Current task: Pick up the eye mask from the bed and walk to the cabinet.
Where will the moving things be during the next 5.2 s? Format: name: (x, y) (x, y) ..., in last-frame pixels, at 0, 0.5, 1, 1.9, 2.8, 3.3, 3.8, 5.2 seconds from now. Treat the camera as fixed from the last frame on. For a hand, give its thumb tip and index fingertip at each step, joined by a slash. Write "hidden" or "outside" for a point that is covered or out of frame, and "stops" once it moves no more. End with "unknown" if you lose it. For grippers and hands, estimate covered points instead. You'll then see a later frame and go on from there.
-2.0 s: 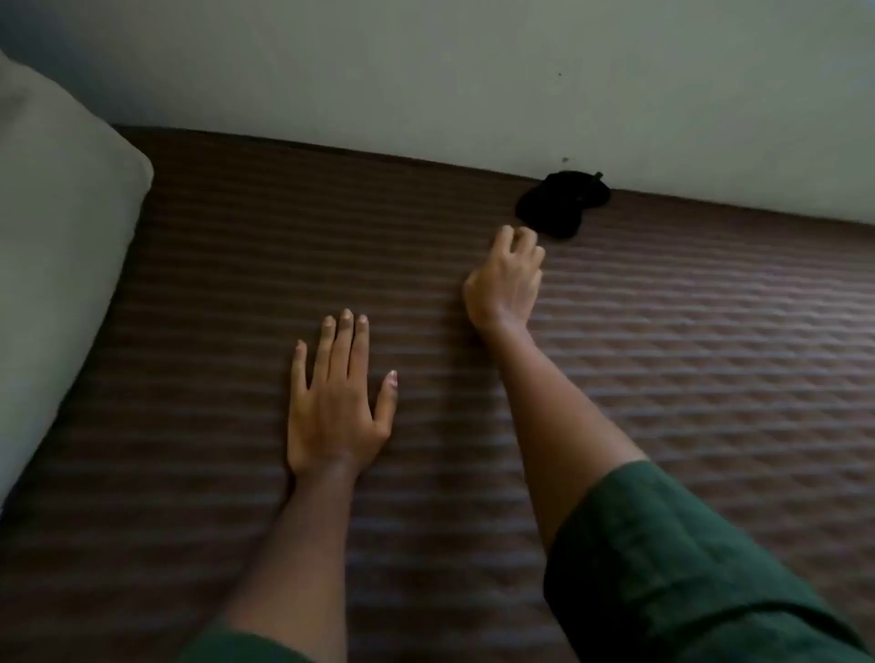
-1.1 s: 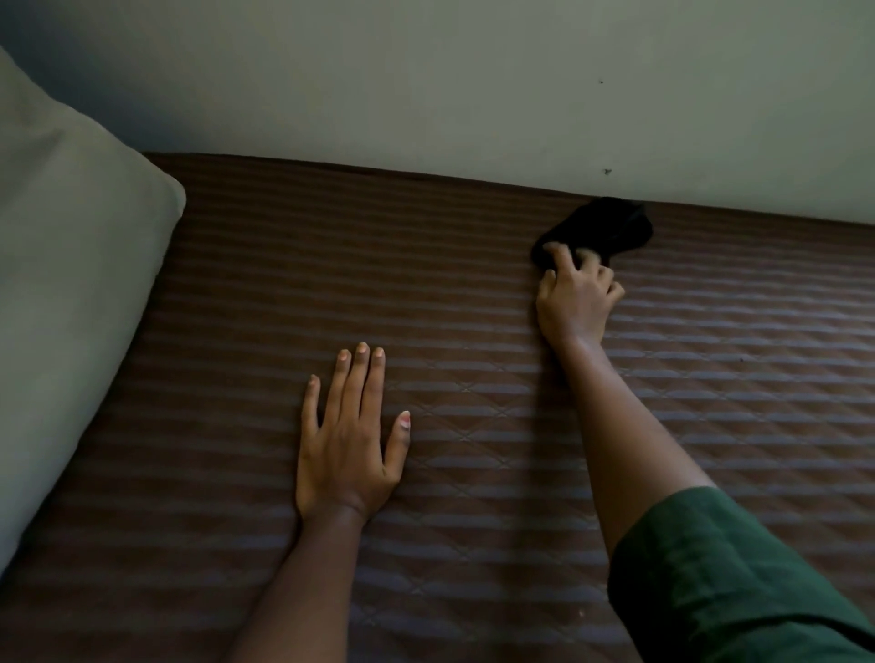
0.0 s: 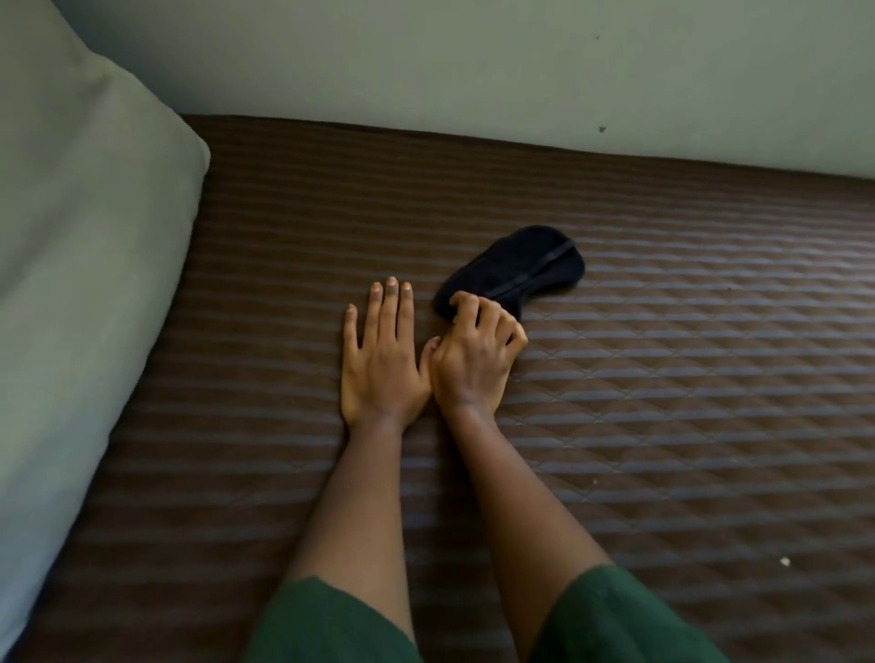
black eye mask: (510, 272) (509, 290) (473, 451) outside outside hidden hidden hidden
left hand: (429, 336)/(399, 290) (389, 625)/(352, 528) (386, 606)/(352, 517) outside outside outside unknown
right hand: (451, 336)/(461, 303) (473, 316)/(471, 291) (458, 518)/(448, 488) outside outside outside unknown

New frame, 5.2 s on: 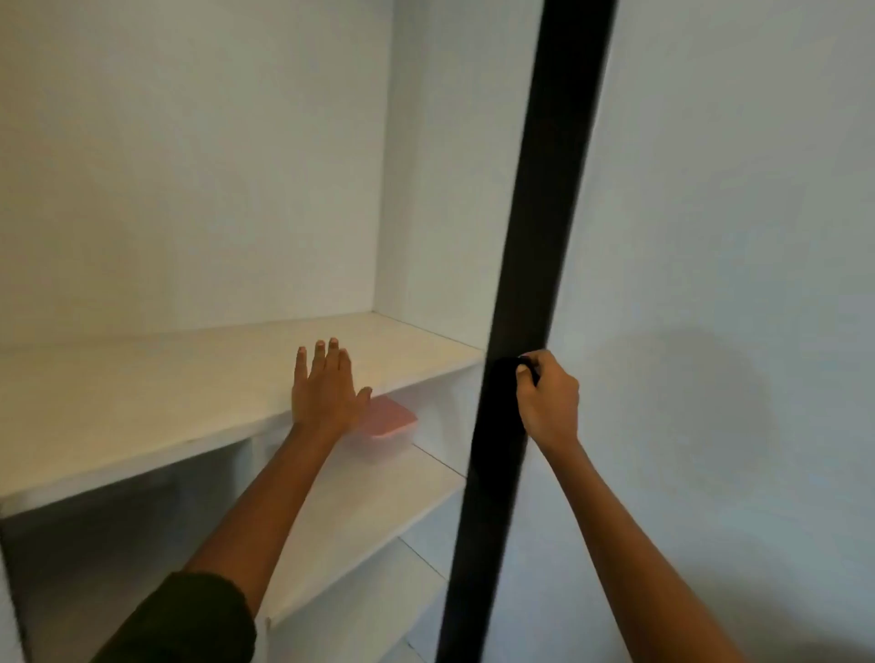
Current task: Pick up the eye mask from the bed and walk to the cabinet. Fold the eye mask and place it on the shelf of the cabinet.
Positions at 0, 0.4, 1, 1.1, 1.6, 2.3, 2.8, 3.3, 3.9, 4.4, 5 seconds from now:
black eye mask: (525, 372) (402, 343) (374, 294) (371, 290) (322, 338) (314, 342) (315, 333) stops
left hand: (368, 387)/(338, 348) (343, 370)/(303, 392) (320, 307)/(312, 347) (314, 296)/(319, 330) (292, 317)/(291, 326) (285, 344)/(283, 335) (276, 330)/(279, 329) (258, 336)/(268, 330) stops
right hand: (527, 364)/(522, 360) (420, 280)/(420, 275) (386, 242)/(386, 240) (376, 242)/(376, 241) (317, 314)/(316, 316) (300, 330)/(307, 336) (338, 317)/(340, 324) (344, 324)/(343, 323) (344, 331)/(347, 326) (348, 332)/(361, 325) (352, 327)/(349, 322)

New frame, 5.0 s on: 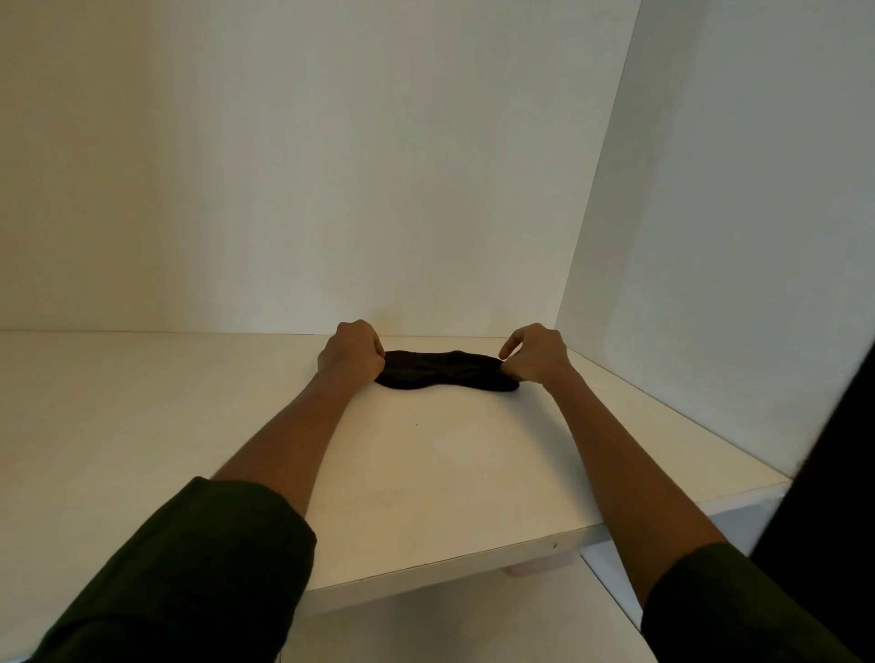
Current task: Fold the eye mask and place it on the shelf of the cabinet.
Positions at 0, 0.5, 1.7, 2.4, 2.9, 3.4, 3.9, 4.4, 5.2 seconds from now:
black eye mask: (446, 369) (441, 371) (451, 366) (450, 370) (449, 358) (387, 364) (415, 369) (392, 374) (414, 366)
left hand: (370, 357)/(380, 356) (368, 360)/(373, 356) (473, 380)/(429, 343) (478, 388)/(430, 351) (477, 386)/(434, 349) (451, 379)/(442, 380) (383, 332)/(397, 327) (370, 365)/(381, 358) (391, 356)/(369, 341)
right hand: (507, 371)/(504, 361) (491, 370)/(496, 365) (478, 367)/(481, 361) (471, 370)/(507, 363) (454, 334)/(463, 314) (422, 324)/(419, 307) (441, 323)/(445, 305) (404, 342)/(406, 344) (415, 357)/(422, 339)

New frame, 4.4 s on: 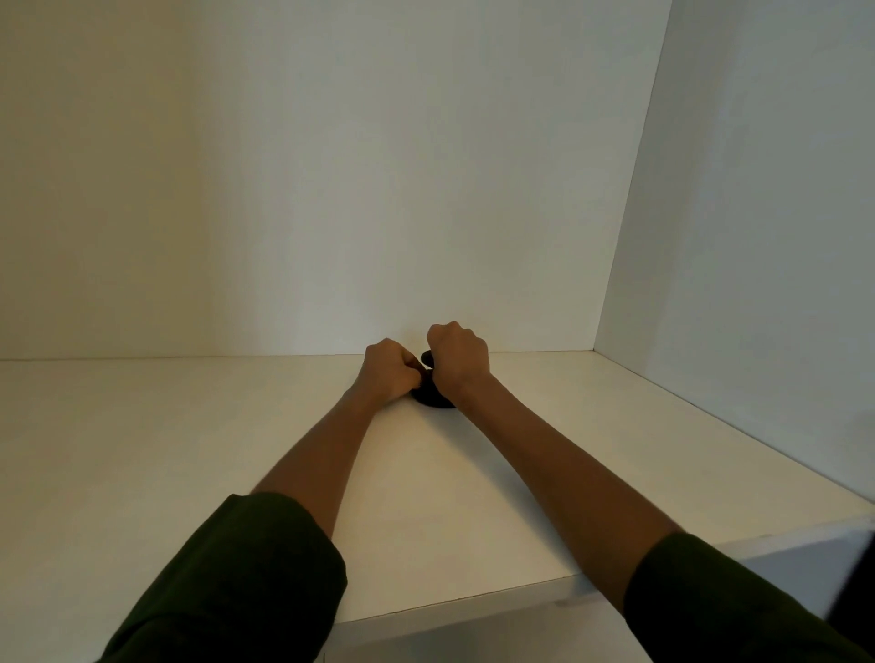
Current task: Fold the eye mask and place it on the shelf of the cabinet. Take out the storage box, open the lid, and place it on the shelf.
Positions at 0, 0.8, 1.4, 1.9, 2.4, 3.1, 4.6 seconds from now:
black eye mask: (432, 391) (453, 382) (448, 386) (455, 381) (406, 372) (326, 458) (330, 459)
left hand: (410, 382)/(420, 375) (430, 373)/(408, 358) (418, 384)/(436, 367) (438, 377)/(427, 354) (403, 358)/(390, 337) (315, 421)/(313, 421) (515, 500)/(488, 557)
right hand: (443, 358)/(445, 361) (454, 373)/(460, 355) (463, 388)/(460, 361) (474, 369)/(493, 363) (428, 369)/(453, 353) (360, 438)/(395, 415) (558, 589)/(560, 519)

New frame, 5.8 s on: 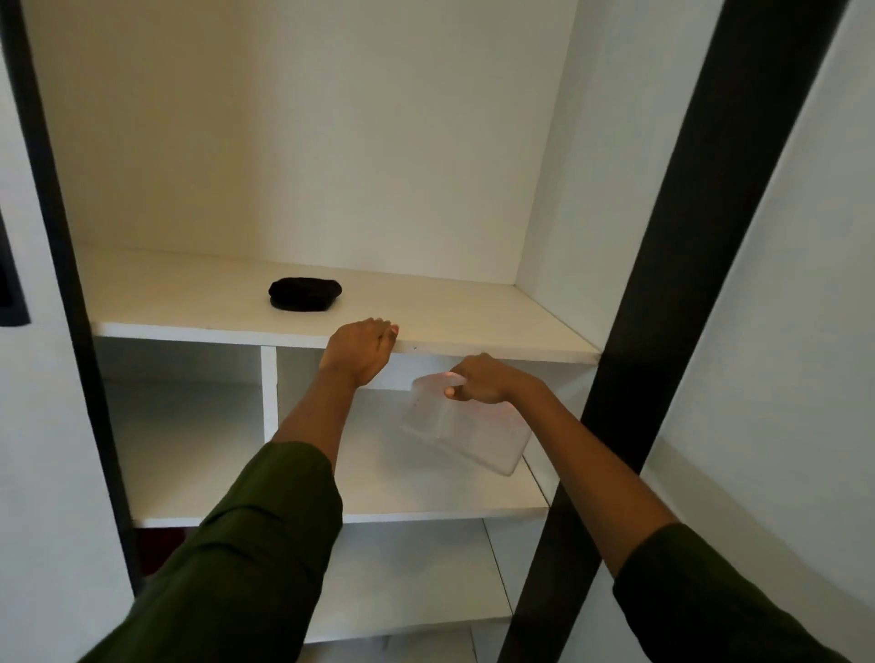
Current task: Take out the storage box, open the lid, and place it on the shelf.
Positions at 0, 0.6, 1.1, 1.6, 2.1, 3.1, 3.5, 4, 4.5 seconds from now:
clear plastic storage box: (466, 427) (493, 402) (513, 258) (466, 247) (444, 269) (432, 288) (431, 292) (428, 273) (429, 277)
pink plastic lid: (453, 379) (521, 352) (532, 212) (454, 215) (447, 245) (466, 263) (465, 265) (487, 237) (472, 238)
left hand: (391, 324)/(384, 327) (401, 327)/(386, 329) (400, 307)/(373, 351) (392, 268)/(389, 302) (416, 257)/(376, 226) (417, 280)/(391, 246) (413, 282)/(391, 250) (419, 280)/(399, 250) (421, 282)/(395, 257)
right hand: (450, 392)/(470, 402) (497, 299)/(499, 316) (530, 159)/(544, 183) (486, 226)/(470, 210) (512, 244)/(488, 235) (391, 261)/(408, 273) (401, 269)/(397, 268) (425, 223)/(406, 209) (480, 197)/(457, 193)

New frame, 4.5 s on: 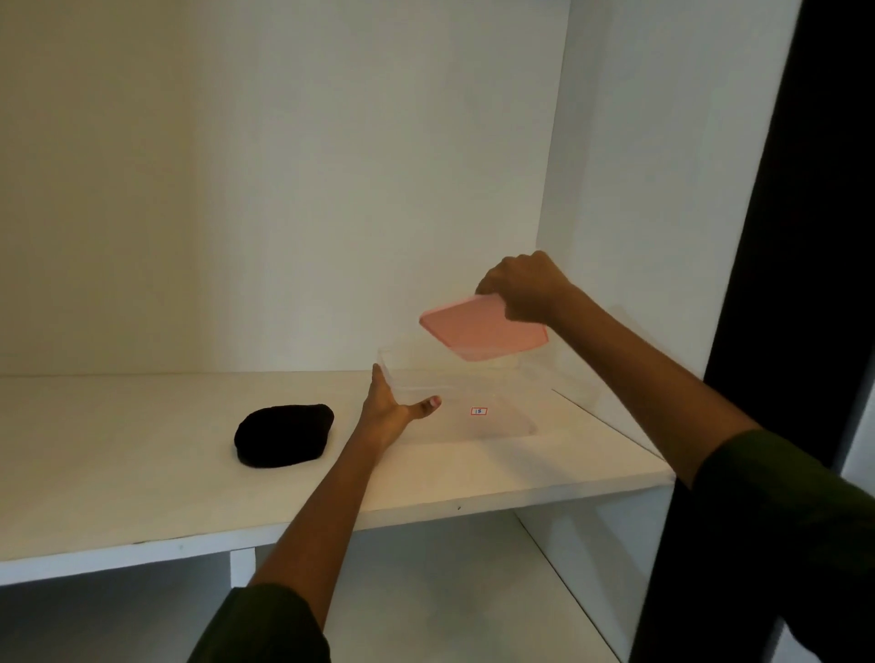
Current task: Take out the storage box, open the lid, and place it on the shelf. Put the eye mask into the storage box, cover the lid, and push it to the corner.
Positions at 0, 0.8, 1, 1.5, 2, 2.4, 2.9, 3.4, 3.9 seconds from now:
black eye mask: (283, 435) (283, 435) (283, 435) (283, 435) (283, 435) (285, 439) (302, 369) (449, 343) (460, 402)
pink plastic lid: (483, 328) (565, 354) (556, 375) (559, 379) stops
left hand: (443, 400)/(400, 365) (446, 394)/(387, 361) (442, 395)/(386, 362) (442, 400)/(364, 354) (269, 370)/(228, 354) (260, 423)/(239, 424) (284, 348)/(271, 342) (421, 330)/(422, 332) (427, 391)/(427, 384)
right hand: (510, 290)/(476, 285) (640, 370)/(620, 364) (620, 382)/(607, 379) (592, 338)/(569, 336) (326, 355)/(335, 360) (301, 425)/(326, 401) (319, 352)/(351, 319) (456, 340)/(468, 339) (471, 387)/(479, 386)

